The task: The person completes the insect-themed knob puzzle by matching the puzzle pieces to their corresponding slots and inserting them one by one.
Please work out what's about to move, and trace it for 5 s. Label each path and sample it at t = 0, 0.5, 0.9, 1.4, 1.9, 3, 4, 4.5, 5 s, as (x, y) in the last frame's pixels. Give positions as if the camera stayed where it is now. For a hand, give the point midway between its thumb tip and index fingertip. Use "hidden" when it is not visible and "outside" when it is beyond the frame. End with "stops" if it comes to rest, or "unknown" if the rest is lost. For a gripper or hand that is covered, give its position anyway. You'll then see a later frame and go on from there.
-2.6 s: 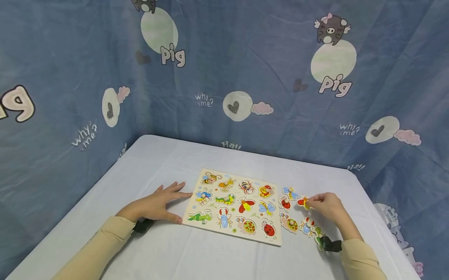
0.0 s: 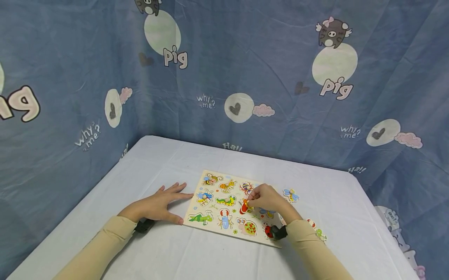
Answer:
right hand: (241, 204) (241, 205) (241, 205) (241, 206) (240, 205) (266, 188) (282, 192) stops

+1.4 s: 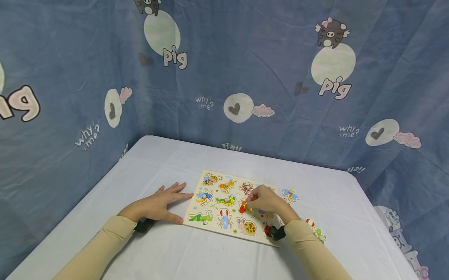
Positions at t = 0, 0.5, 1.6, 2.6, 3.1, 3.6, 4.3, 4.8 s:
right hand: (240, 206) (240, 205) (266, 188) (282, 191) (282, 192) (284, 192) (290, 193) (290, 195)

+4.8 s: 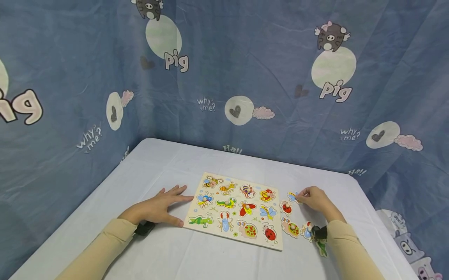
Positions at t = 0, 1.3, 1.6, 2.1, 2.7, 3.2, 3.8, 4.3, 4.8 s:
blue-winged dragonfly puzzle piece: (294, 198) (292, 197) (291, 197) (289, 200) (286, 201) (279, 206) (270, 211) stops
right hand: (291, 198) (290, 197) (289, 197) (287, 200) (283, 201) (277, 206) (268, 211) (263, 212) (263, 213)

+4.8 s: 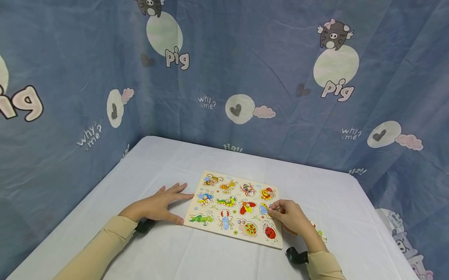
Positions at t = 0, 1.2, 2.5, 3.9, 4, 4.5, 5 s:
right hand: (263, 211) (285, 207) (314, 238) (320, 233) stops

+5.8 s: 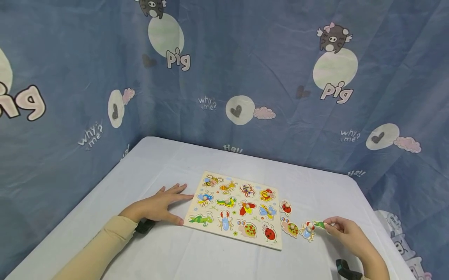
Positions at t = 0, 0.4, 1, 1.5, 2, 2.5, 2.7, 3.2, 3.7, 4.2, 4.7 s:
green grasshopper puzzle piece: (321, 225) (309, 212) (275, 204) (253, 205) (231, 207) (211, 213) (206, 216) (201, 217) (197, 218) stops
right hand: (316, 223) (302, 212) (271, 203) (250, 204) (229, 206) (209, 211) (204, 213) (200, 215) (196, 217) stops

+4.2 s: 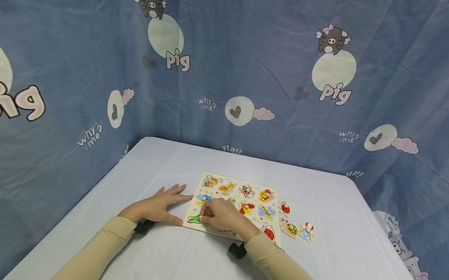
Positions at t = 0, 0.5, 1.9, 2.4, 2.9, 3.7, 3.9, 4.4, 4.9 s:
right hand: (195, 218) (196, 219) (228, 207) (258, 206) (285, 214) (295, 227) (296, 228) (299, 230) (299, 231)

